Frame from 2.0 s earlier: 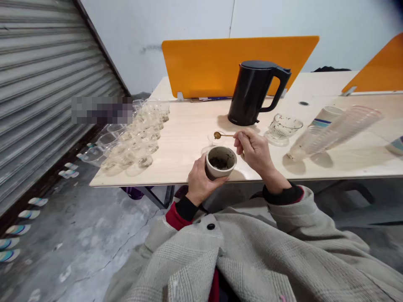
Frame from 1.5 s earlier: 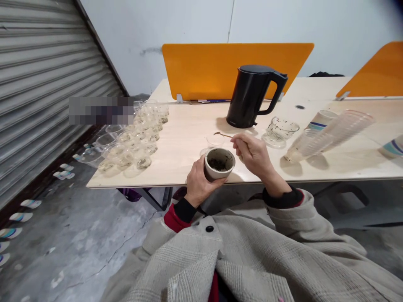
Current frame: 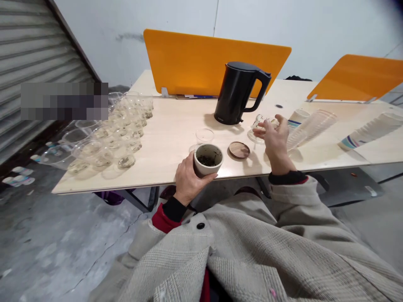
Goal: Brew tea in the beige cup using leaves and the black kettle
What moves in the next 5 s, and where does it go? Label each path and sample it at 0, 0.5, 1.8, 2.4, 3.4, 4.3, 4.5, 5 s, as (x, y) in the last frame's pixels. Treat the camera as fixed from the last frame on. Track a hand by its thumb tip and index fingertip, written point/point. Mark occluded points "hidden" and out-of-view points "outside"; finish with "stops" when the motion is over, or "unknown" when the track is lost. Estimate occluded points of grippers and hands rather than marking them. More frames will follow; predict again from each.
round wooden lid: (239, 150) (237, 150) (206, 158) (208, 157) (206, 157) (209, 155) (209, 154) (211, 159)
right hand: (264, 119)/(271, 116) (230, 151)/(233, 141) (199, 164)/(194, 149) (210, 157)/(210, 127) (214, 150)/(202, 140) (207, 130)/(206, 114) (211, 129)/(210, 112) (206, 179)/(206, 140)

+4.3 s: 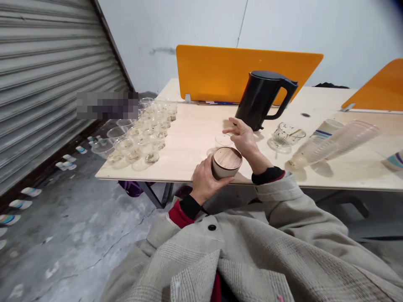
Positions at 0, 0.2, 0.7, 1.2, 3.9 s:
beige cup of tea leaves: (225, 165) (225, 165) (226, 168) (254, 126) (219, 123)
round wooden lid: (227, 158) (227, 157) (230, 161) (265, 116) (219, 114)
black electric kettle: (258, 100) (258, 100) (258, 100) (258, 100) (260, 111)
left hand: (233, 178)/(214, 153) (234, 178)/(214, 152) (235, 181)/(218, 154) (208, 165)/(205, 157) (208, 166)/(205, 160)
right hand: (226, 134)/(226, 119) (230, 134)/(231, 117) (222, 181)/(225, 144) (253, 131)/(270, 102) (277, 99)/(284, 108)

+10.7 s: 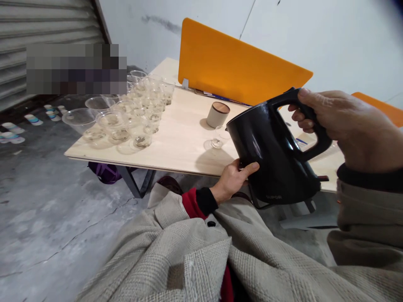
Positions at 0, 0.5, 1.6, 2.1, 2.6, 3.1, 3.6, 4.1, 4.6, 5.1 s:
black electric kettle: (271, 154) (274, 150) (254, 96) (253, 101) (255, 101) stops
left hand: (260, 162)/(255, 163) (263, 161)/(255, 156) (196, 141)/(194, 136) (195, 143)/(195, 136) (196, 143)/(196, 137) (201, 146)/(201, 133) (208, 150)/(209, 136) (201, 145)/(200, 134) (204, 147)/(202, 139) (206, 148)/(202, 140)
right hand: (295, 90)/(300, 116) (313, 86)/(320, 113) (287, 70)/(284, 86) (282, 85)/(280, 94) (280, 92)/(286, 92) (227, 145)/(227, 133) (221, 147)/(218, 136) (230, 146)/(229, 138) (225, 149)/(226, 141) (225, 149)/(224, 146)

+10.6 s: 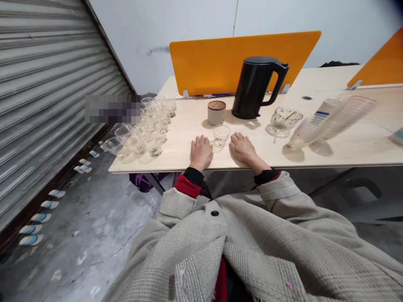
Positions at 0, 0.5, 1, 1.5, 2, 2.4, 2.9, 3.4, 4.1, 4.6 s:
small gold spoon: (288, 117) (288, 117) (288, 117) (288, 116) (292, 110) (242, 120) (227, 129) (225, 134) (266, 99) (289, 113)
right hand: (231, 143)/(230, 140) (231, 143)/(231, 140) (236, 138)/(237, 129) (291, 113)/(297, 110) (308, 101)/(305, 104) (262, 110)/(255, 113) (234, 121)/(231, 126) (234, 122)/(231, 128) (291, 92)/(284, 91) (300, 107)/(302, 105)

